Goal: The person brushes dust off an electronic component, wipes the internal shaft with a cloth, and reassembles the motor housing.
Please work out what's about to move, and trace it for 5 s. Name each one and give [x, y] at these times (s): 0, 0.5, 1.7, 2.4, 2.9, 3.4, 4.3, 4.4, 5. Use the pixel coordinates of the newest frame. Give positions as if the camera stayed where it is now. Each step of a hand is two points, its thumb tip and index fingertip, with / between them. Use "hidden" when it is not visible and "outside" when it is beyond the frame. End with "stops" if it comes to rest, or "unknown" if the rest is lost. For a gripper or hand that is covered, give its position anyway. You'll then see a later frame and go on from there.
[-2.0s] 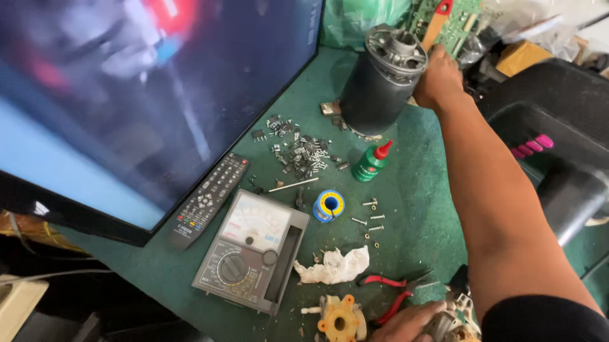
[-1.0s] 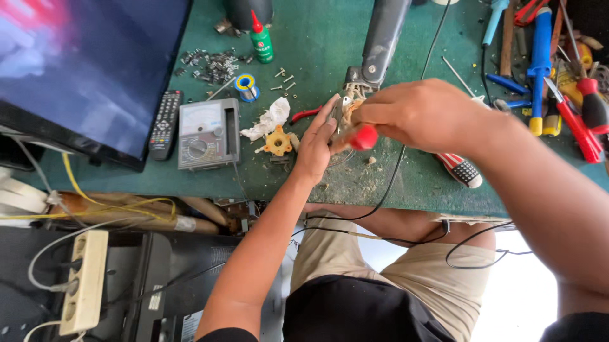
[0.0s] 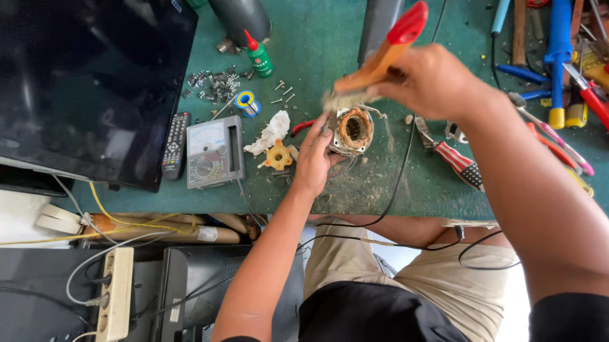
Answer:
wooden paintbrush with red tip: [373, 70] [396, 106] [358, 185] [390, 168] [400, 86] [369, 92] [414, 105] [407, 107] [371, 122]
right hand: [373, 92]/[372, 73] [404, 124]/[403, 110] [353, 202]/[366, 169] [397, 168]/[389, 154] [395, 106]/[412, 98] [373, 105]/[381, 98] [405, 134]/[428, 124] [402, 126]/[417, 119] [365, 119]/[365, 108]

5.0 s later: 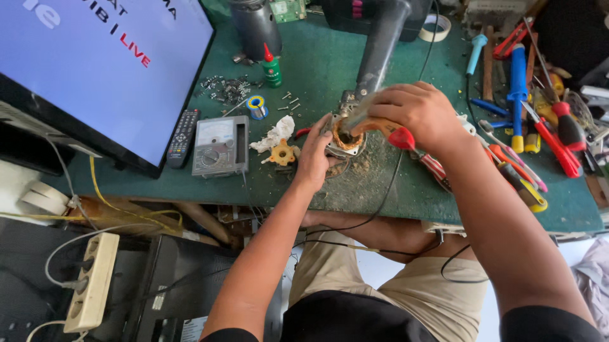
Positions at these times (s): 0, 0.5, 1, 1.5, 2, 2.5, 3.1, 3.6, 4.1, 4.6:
wooden paintbrush with red tip: [376, 124] [365, 132] [381, 111] [391, 146] [410, 135] [402, 117] [394, 134] [398, 142] [344, 176] [371, 158]
motor stator with copper windings: [346, 136] [345, 136] [346, 138] [345, 135] [345, 135] [337, 131] [336, 129] [335, 130] [347, 133] [346, 133]
left hand: [329, 132]/[328, 113] [330, 131]/[331, 114] [329, 133]/[331, 115] [332, 131]/[331, 113] [330, 132]/[330, 114] [320, 129]/[322, 113] [317, 126]/[320, 112] [317, 128]/[321, 114] [327, 129]/[325, 112] [330, 128]/[326, 110]
right hand: [371, 121]/[372, 113] [364, 133]/[365, 127] [383, 126]/[409, 121] [377, 158]/[386, 148] [399, 134]/[400, 129] [386, 137]/[406, 138] [375, 152]/[395, 158] [381, 159]/[390, 156] [354, 168]/[348, 163] [381, 169]/[382, 156]

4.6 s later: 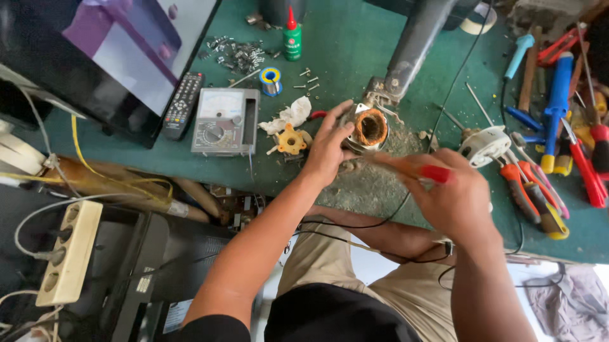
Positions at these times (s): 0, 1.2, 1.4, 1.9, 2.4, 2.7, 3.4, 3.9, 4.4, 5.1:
wooden paintbrush with red tip: [398, 164] [362, 104] [356, 108] [395, 62] [412, 88] [427, 97] [394, 117] [402, 113] [411, 109] [439, 115]
left hand: [352, 122]/[349, 99] [370, 142]/[347, 102] [374, 143]/[347, 101] [368, 140]/[348, 102] [365, 134]/[347, 104] [356, 134]/[345, 104] [362, 133]/[348, 102] [361, 134]/[348, 102] [358, 135]/[346, 103] [352, 130]/[342, 102]
right hand: [407, 177]/[411, 163] [359, 91]/[378, 95] [359, 94]/[351, 106] [399, 82]/[419, 66] [402, 112]/[428, 103] [409, 121]/[430, 119] [404, 136]/[418, 131] [399, 134]/[418, 125] [409, 132]/[429, 121] [425, 135]/[436, 117]

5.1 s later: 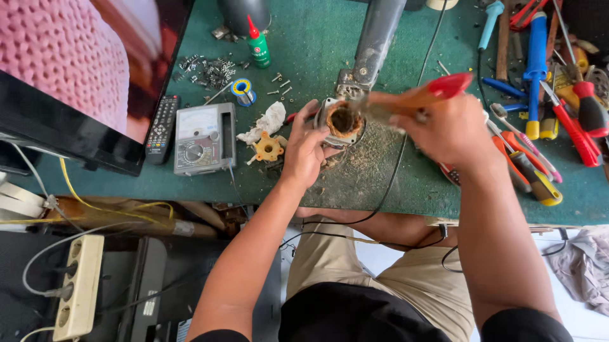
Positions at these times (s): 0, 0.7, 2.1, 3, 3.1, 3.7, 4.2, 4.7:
wooden paintbrush with red tip: [404, 102] [390, 114] [350, 72] [406, 104] [392, 132] [404, 86] [525, 130] [503, 151]
motor stator with copper windings: [343, 122] [323, 110] [332, 117] [332, 115] [334, 119] [338, 118] stops
left hand: [326, 129]/[314, 102] [306, 119]/[312, 99] [312, 123]/[312, 101] [311, 121]/[314, 100] [312, 122]/[313, 100] [317, 122]/[316, 99] [322, 123]/[320, 101] [322, 124]/[319, 102]
right hand: [395, 124]/[402, 104] [391, 127]/[390, 105] [357, 90]/[369, 83] [390, 124]/[418, 132] [381, 148]/[409, 154] [392, 105]/[424, 117] [512, 138]/[519, 138] [510, 155]/[489, 169]

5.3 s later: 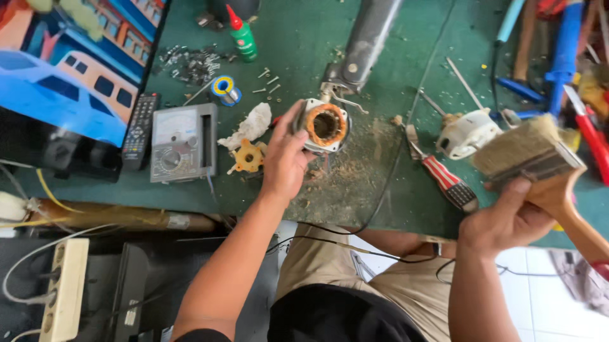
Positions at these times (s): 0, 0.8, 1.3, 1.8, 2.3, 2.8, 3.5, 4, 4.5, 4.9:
wooden paintbrush with red tip: [552, 188] [544, 68] [423, 75] stops
motor stator with copper windings: [324, 125] [319, 126] [311, 124] [312, 128] [308, 120] [320, 119] [295, 121] stops
white metal motor end cap: [469, 134] [469, 134] [469, 134] [469, 134] [473, 201] [443, 187] [421, 181] [395, 193] [413, 184] [423, 184]
rotor with steel shaft: [448, 120] [448, 120] [448, 120] [448, 120] [455, 178] [427, 166] [398, 170] [368, 185] [332, 162] [330, 152]
left hand: [305, 134]/[301, 104] [299, 129]/[297, 103] [292, 129]/[288, 105] [292, 133]/[285, 111] [283, 126]/[279, 107] [292, 129]/[290, 112] [307, 177]/[283, 137] [384, 218]/[372, 171] [351, 193]/[337, 143] [349, 173]/[327, 127]
right hand: [524, 183]/[538, 183] [564, 62]/[564, 64] [502, 55]/[525, 42] [454, 166]/[491, 116] [458, 222]/[490, 171] [429, 208]/[461, 159] [399, 222]/[450, 165] [378, 237]/[416, 171] [420, 221]/[438, 162] [418, 220]/[464, 161]

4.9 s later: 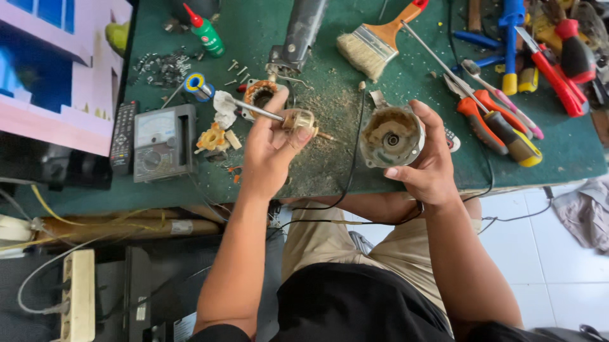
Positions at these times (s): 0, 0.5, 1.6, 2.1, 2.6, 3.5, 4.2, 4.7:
wooden paintbrush with red tip: [381, 40] [381, 40] [394, 28] [331, 141] [265, 257] [262, 244] [263, 235] [258, 238]
white metal motor end cap: [391, 138] [399, 130] [214, 251] [247, 264] [256, 258] [247, 243] stops
rotor with steel shaft: [299, 122] [324, 112] [335, 119] [335, 119] [335, 119] [335, 119] hidden hidden
left hand: [311, 131]/[288, 95] [335, 122]/[314, 89] [189, 257]/[197, 230] [228, 265]/[232, 247] [241, 256]/[247, 244] [236, 242]/[235, 228] [238, 238]/[235, 220] [236, 236]/[235, 221]
right hand: [388, 170]/[421, 106] [384, 163]/[440, 104] [388, 36]/[428, 7] [273, 228]/[282, 192] [267, 263]/[259, 259] [266, 246]/[260, 241] [260, 248]/[256, 240] [266, 241]/[259, 234]

